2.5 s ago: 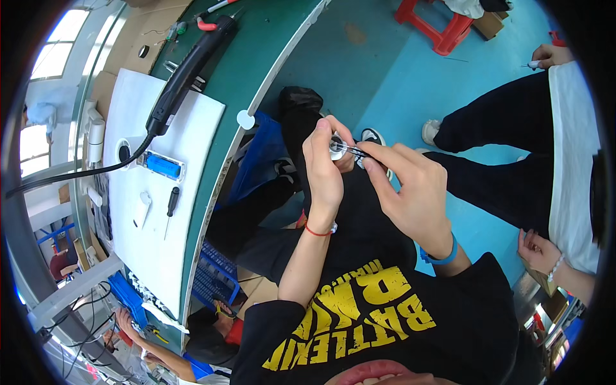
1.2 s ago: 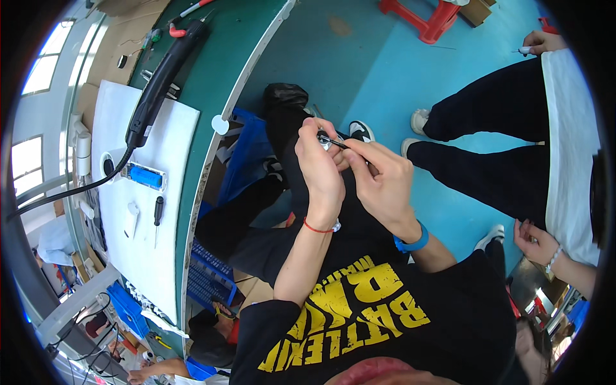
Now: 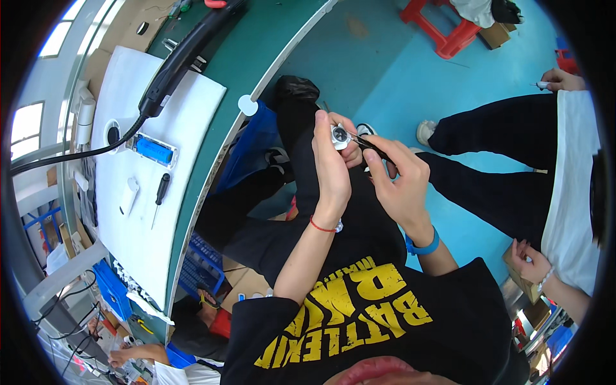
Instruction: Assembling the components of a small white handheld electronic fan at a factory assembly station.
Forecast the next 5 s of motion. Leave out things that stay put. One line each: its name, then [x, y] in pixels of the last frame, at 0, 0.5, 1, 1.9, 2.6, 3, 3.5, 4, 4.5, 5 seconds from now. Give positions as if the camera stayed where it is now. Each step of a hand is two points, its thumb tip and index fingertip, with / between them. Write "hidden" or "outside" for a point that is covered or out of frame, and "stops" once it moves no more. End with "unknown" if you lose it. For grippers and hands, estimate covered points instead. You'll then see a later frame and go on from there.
small white fan impeller with black hub: [339, 137] [339, 139] [347, 143] [304, 167] [267, 175] [275, 167] [246, 168] [260, 174] [295, 165] [311, 161]
black tweezers: [373, 149] [369, 150] [372, 155] [262, 113] [198, 88] [188, 99] stops
red-handled cutting pliers: [213, 4] [213, 4] [213, 4] [213, 4] [213, 4] outside outside [361, 208] [350, 168] [358, 167]
left hand: [317, 112]/[350, 134] [317, 113]/[349, 136] [334, 120]/[354, 136] [289, 148]/[310, 164] [243, 151]/[279, 170] [254, 142]/[286, 166] [217, 155]/[259, 154] [231, 165]/[277, 152] [270, 157]/[308, 141] [287, 151]/[320, 142]
right hand: [369, 152]/[370, 138] [367, 153]/[364, 140] [370, 157]/[364, 149] [277, 119]/[262, 103] [214, 88]/[204, 81] outside outside [348, 227]/[347, 215] [370, 180]/[359, 153] [379, 182]/[366, 158]

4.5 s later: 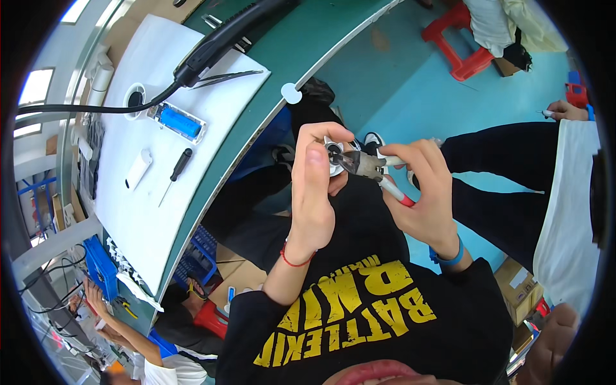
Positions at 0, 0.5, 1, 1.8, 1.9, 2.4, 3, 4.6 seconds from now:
small white fan impeller with black hub: [334, 157] [356, 152] [359, 139] [356, 143] [356, 143] [360, 143] [349, 133] [441, 92]
red-handled cutting pliers: [375, 168] [379, 169] [423, 148] [379, 159] [379, 159] [378, 160] [399, 145] [395, 167]
left hand: [314, 145]/[346, 137] [329, 142]/[355, 139] [338, 126]/[368, 112] [338, 133]/[360, 115] [338, 132]/[360, 115] [344, 131]/[362, 118] [330, 115]/[361, 112] [438, 69]/[462, 79]
right hand: [392, 181]/[388, 155] [397, 186]/[389, 161] [420, 169]/[421, 140] [412, 181]/[397, 143] [412, 181]/[397, 143] [410, 181]/[398, 147] [412, 176]/[404, 143] [396, 176]/[397, 168]

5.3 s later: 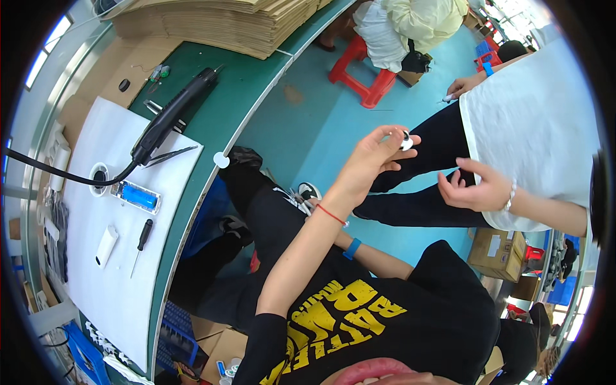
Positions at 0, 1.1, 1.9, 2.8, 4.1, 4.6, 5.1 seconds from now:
small white fan impeller with black hub: [405, 141] [462, 151] stops
red-handled cutting pliers: [306, 203] [319, 178] [208, 153] [194, 170] [218, 171] [404, 221] [299, 244]
left hand: [401, 129]/[409, 134] [360, 194]/[372, 196] [255, 261]/[255, 261] [239, 266]/[238, 267] [266, 251]/[259, 247] [429, 147]/[461, 141] [395, 154]/[415, 148]
right hand: [471, 192]/[471, 180] [310, 191]/[305, 182] [231, 169]/[214, 150] [221, 177]/[209, 169] [238, 186]/[225, 168] [458, 147]/[451, 152] [278, 227]/[267, 229]

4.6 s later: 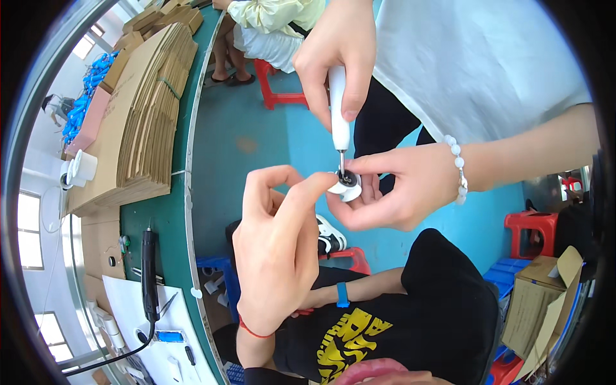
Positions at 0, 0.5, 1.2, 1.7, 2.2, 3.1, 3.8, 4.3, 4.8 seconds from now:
red-handled cutting pliers: [304, 312] [301, 301] [196, 188] [203, 89] outside [27, 223] [288, 292] [278, 292] [276, 288]
left hand: [299, 211]/[328, 179] [286, 227]/[300, 208] [289, 299]/[293, 303] [302, 298]/[303, 297] [307, 286]/[305, 284] [310, 299]/[310, 298] [313, 291]/[313, 292] [310, 293]/[310, 291] [306, 298]/[306, 297]
right hand: [351, 161]/[342, 181] [276, 299]/[270, 303] [205, 211]/[194, 198] [182, 76]/[178, 85] outside [47, 242]/[40, 224] [305, 295]/[293, 290] [294, 292]/[283, 288] [292, 291]/[281, 285]

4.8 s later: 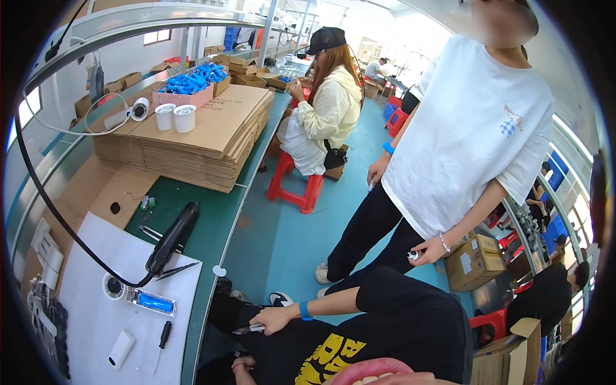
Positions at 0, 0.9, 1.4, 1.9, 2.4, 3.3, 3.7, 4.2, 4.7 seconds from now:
red-handled cutting pliers: [252, 328] [252, 326] [251, 327] [252, 326] [252, 326] [251, 326] [253, 322] [308, 229] [317, 123]
left hand: [256, 365]/[256, 366] [256, 364]/[255, 363] [255, 374]/[261, 366] [256, 373]/[258, 371] [257, 365]/[258, 367] [262, 353]/[262, 356] [260, 367]/[260, 369] [263, 361]/[263, 364] [260, 360]/[253, 354]
right hand: [268, 334]/[258, 328] [266, 333]/[258, 328] [267, 334]/[257, 329] [267, 333]/[259, 325] [267, 333]/[257, 325] [267, 333]/[256, 325] [267, 331]/[257, 323] [300, 225]/[300, 233] [322, 116]/[319, 115]

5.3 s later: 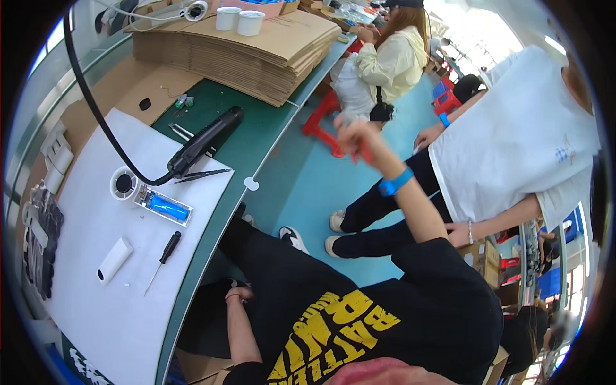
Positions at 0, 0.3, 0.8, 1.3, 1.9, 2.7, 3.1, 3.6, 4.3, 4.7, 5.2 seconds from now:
red-handled cutting pliers: [350, 138] [321, 229] [287, 246] [245, 257] [242, 252] [242, 256] [268, 269] [126, 135] [129, 147] stops
left hand: [254, 295]/[250, 284] [247, 296]/[244, 293] [236, 278]/[234, 279] [244, 290]/[242, 290] [247, 293]/[242, 293] [250, 280]/[246, 263] [245, 279]/[245, 280] [135, 292]/[130, 290] [137, 284]/[120, 282] [136, 286]/[131, 286] [126, 289]/[120, 287]
right hand: [344, 140]/[337, 132] [318, 232]/[316, 232] [304, 256]/[294, 255] [256, 263]/[250, 254] [256, 262]/[243, 255] [252, 261]/[243, 254] [285, 271]/[268, 267] [133, 145]/[127, 132] [171, 141]/[165, 140] [182, 233]/[175, 234] [179, 226]/[175, 223]

